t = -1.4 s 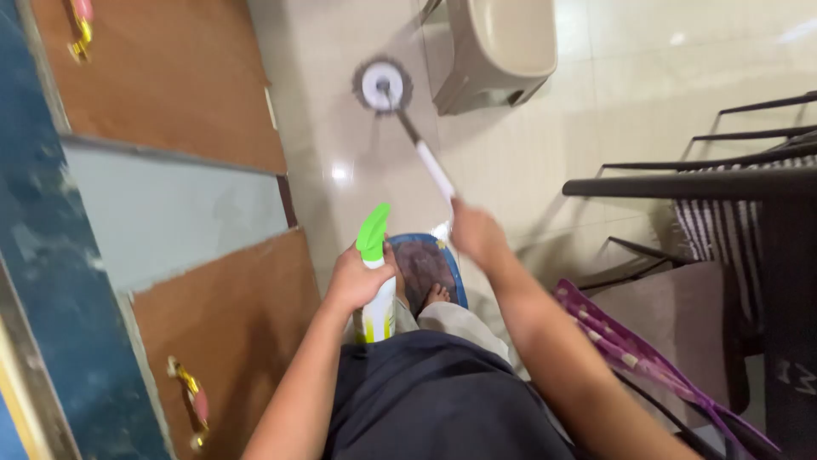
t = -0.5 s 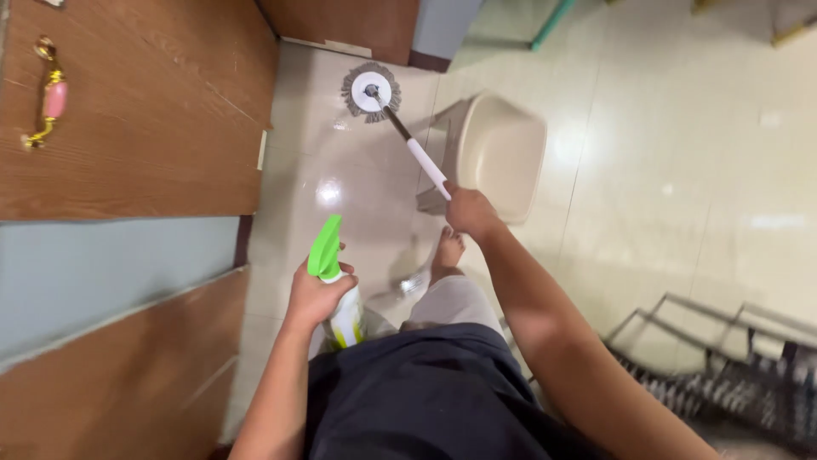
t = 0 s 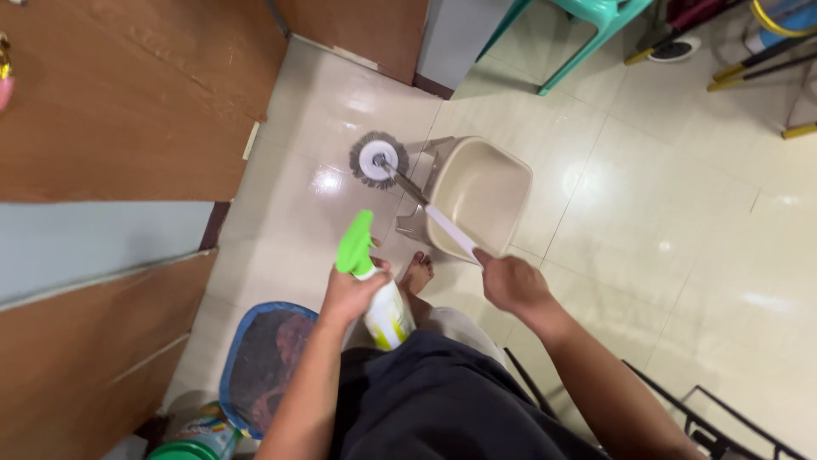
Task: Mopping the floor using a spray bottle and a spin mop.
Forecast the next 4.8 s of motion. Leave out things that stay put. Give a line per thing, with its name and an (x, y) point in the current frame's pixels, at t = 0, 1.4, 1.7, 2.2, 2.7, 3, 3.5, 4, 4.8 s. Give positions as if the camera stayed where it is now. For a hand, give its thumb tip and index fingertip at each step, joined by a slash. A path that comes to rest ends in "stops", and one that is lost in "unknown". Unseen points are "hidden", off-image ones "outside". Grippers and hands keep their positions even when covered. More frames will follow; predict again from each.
spin mop with white handle: (424, 204) (514, 107) (434, 97) (393, 196) (377, 243) (368, 227) (357, 217) (355, 208) (376, 223)
white spray bottle with green trigger: (371, 281) (535, 230) (540, 258) (472, 256) (451, 236) (443, 211) (434, 214) (435, 191) (465, 206)
beige plastic stool: (470, 198) (470, 198) (470, 198) (470, 198) (470, 198) (469, 183) (433, 160) (317, 95) (312, 95)
left hand: (389, 276)/(378, 245) (540, 221)/(520, 198) (547, 245)/(497, 226) (485, 254)/(472, 242) (461, 232)/(447, 220) (449, 202)/(436, 195) (433, 202)/(412, 186) (435, 183)/(420, 173) (468, 198)/(450, 193)
right hand: (494, 271)/(478, 249) (610, 107)/(578, 101) (509, 96)/(487, 90) (478, 207)/(453, 190) (424, 175)/(420, 195) (465, 160)/(428, 150) (410, 117)/(402, 111) (345, 59)/(353, 57) (416, 186)/(415, 192)

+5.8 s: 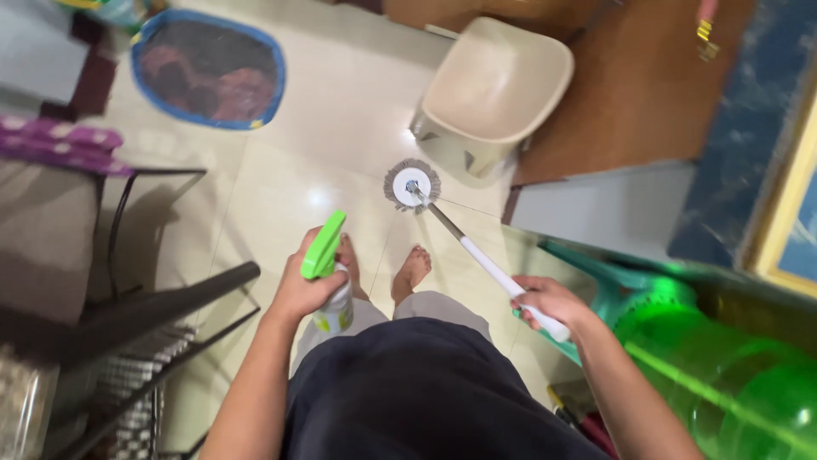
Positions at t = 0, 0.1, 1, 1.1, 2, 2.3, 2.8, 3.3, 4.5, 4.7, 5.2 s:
spin mop with white handle: (461, 236) (436, 220) (371, 224) (350, 230) (158, 210) (130, 175) (79, 130) (94, 125) (160, 159) (166, 188) (97, 210)
white spray bottle with green trigger: (327, 275) (310, 294) (227, 304) (205, 293) (138, 306) (124, 287) (111, 270) (155, 279) (145, 281) (148, 292) (184, 309)
left hand: (344, 275)/(343, 247) (327, 288)/(319, 250) (243, 294)/(233, 265) (213, 277)/(205, 255) (123, 289)/(126, 290) (108, 268)/(102, 273) (97, 250)/(91, 258) (145, 262)/(116, 270) (129, 265)/(123, 271) (133, 276)/(125, 283) (173, 295)/(158, 304)
right hand: (517, 302)/(510, 281) (493, 277)/(483, 256) (420, 286)/(419, 268) (394, 296)/(401, 273) (217, 253)/(231, 227) (195, 201)/(206, 183) (144, 135)/(148, 133) (170, 117)/(168, 115) (232, 136)/(218, 129) (231, 155)/(219, 149) (174, 210)/(159, 190)

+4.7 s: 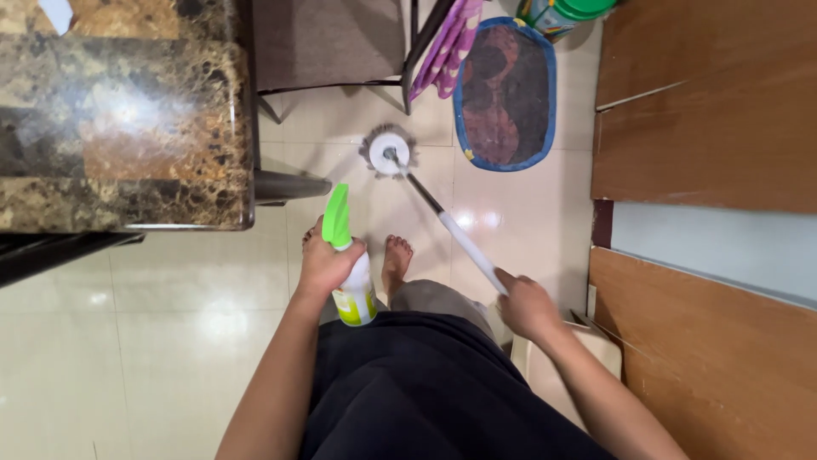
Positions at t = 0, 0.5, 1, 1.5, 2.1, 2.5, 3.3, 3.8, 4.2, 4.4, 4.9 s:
spin mop with white handle: (442, 213) (380, 109) (388, 183) (358, 103) (367, 163) (348, 166) (355, 144) (336, 129) (338, 136) (353, 185) (343, 147)
white spray bottle with green trigger: (346, 257) (337, 293) (339, 282) (336, 283) (338, 275) (334, 250) (351, 216) (351, 225) (346, 226) (340, 225) (348, 223)
left hand: (360, 243)/(341, 220) (350, 281)/(326, 250) (353, 273)/(340, 252) (349, 274)/(332, 247) (351, 267)/(336, 239) (343, 244)/(327, 223) (358, 213)/(344, 195) (357, 222)/(344, 202) (351, 222)/(336, 204) (346, 220)/(331, 203) (354, 219)/(340, 200)
right hand: (503, 296)/(499, 266) (404, 188)/(417, 162) (434, 267)/(441, 237) (382, 179)/(387, 183) (391, 253)/(398, 243) (352, 268)/(361, 254) (364, 175)/(361, 167) (346, 152)/(341, 148) (354, 158)/(347, 153) (372, 218)/(369, 214) (358, 180)/(354, 171)

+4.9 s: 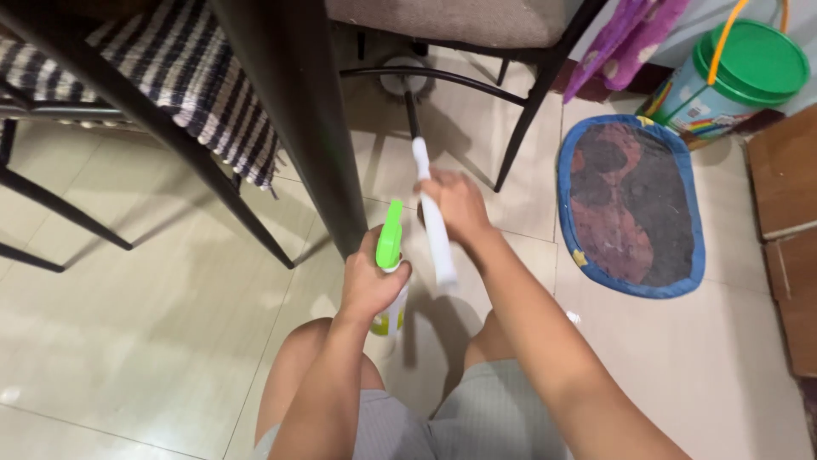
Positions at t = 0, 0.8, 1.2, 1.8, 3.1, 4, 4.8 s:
spin mop with white handle: (417, 141) (447, 161) (467, 132) (442, 170) (459, 195) (465, 186) (479, 191)
white spray bottle with green trigger: (389, 270) (389, 268) (387, 268) (377, 264) (375, 266) (371, 264) (383, 265)
left hand: (403, 262)/(386, 225) (403, 263)/(385, 223) (400, 262)/(382, 222) (389, 257)/(372, 218) (388, 261)/(371, 222) (385, 259)/(365, 222) (396, 260)/(380, 221)
right hand: (424, 206)/(423, 190) (437, 233)/(434, 216) (462, 190)/(461, 176) (442, 248)/(438, 231) (441, 282)/(447, 261) (431, 243)/(433, 237) (481, 271)/(479, 251)

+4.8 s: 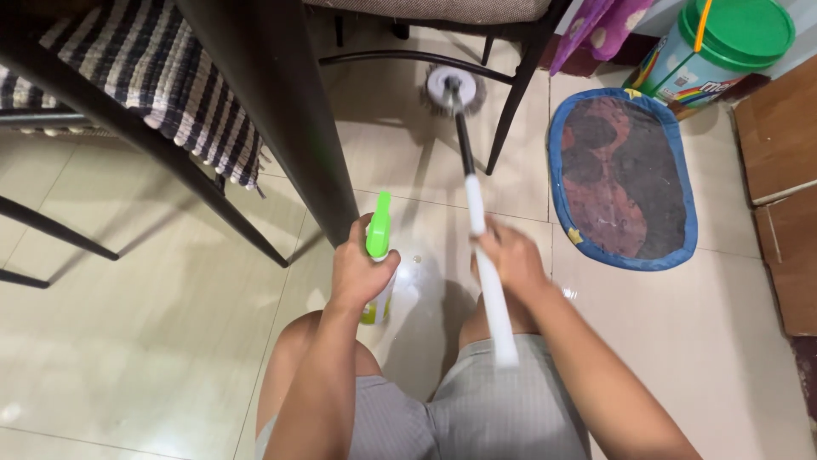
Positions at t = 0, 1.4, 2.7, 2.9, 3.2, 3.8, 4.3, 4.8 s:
spin mop with white handle: (471, 176) (431, 180) (396, 129) (423, 181) (407, 129) (456, 179) (445, 99) (465, 179)
white spray bottle with green trigger: (378, 258) (380, 256) (368, 259) (362, 255) (361, 256) (371, 254) (378, 259) (379, 257)
left hand: (391, 253)/(371, 214) (391, 251)/(371, 212) (382, 253)/(358, 216) (374, 245)/(349, 212) (374, 247)/(350, 212) (382, 247)/(360, 213) (390, 253)/(368, 217) (391, 252)/(369, 214)
right hand: (478, 257)/(475, 237) (461, 259)/(454, 242) (380, 212)/(398, 200) (418, 283)/(443, 274) (397, 208)/(422, 200) (474, 272)/(503, 274) (432, 151)/(447, 148) (453, 275)/(478, 268)

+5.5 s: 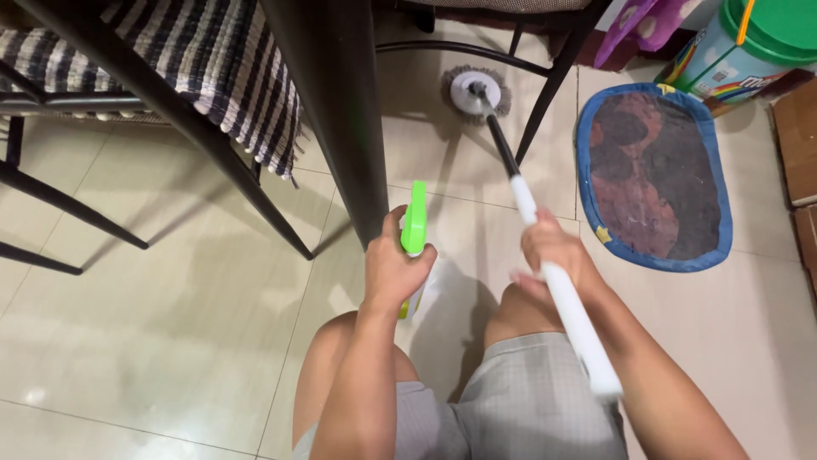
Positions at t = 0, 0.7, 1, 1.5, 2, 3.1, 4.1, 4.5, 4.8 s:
spin mop with white handle: (516, 178) (509, 139) (531, 176) (490, 143) (505, 137) (472, 180) (477, 167) (510, 119) (493, 164)
white spray bottle with green trigger: (414, 250) (427, 258) (415, 254) (431, 258) (424, 256) (401, 247) (405, 262) (394, 262) (387, 252)
left hand: (427, 247)/(403, 205) (439, 253)/(419, 209) (426, 253)/(405, 208) (444, 253)/(423, 210) (436, 253)/(414, 209) (415, 241)/(390, 203) (430, 252)/(420, 230) (406, 253)/(399, 227) (402, 244)/(389, 227)
right hand: (513, 265)/(543, 266) (515, 182)/(521, 191) (544, 269)/(574, 270) (472, 227)/(491, 221) (478, 207)/(498, 207) (430, 272)/(449, 264) (422, 245)/(433, 245) (440, 161)/(451, 163) (421, 223)/(442, 230)

